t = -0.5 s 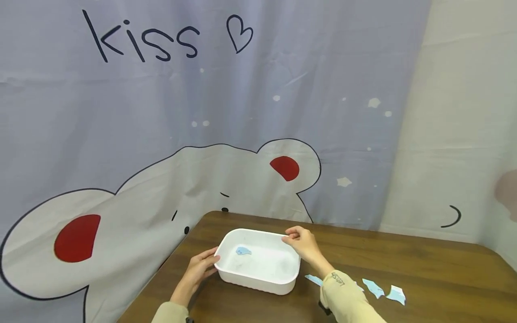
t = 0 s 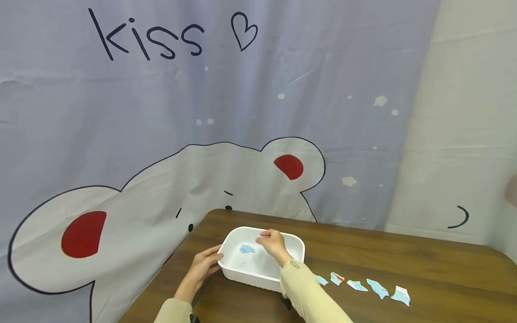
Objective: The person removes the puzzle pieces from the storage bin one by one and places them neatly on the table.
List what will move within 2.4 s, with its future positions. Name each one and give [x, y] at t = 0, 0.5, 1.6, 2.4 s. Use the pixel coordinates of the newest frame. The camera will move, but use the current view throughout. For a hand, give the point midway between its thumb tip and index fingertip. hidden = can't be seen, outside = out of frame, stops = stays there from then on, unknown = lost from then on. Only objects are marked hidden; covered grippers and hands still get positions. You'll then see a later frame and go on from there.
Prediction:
light blue puzzle piece: [246, 249] [246, 249] [245, 253] [258, 239]
right hand: [256, 237] [247, 242] [247, 253] [259, 238]

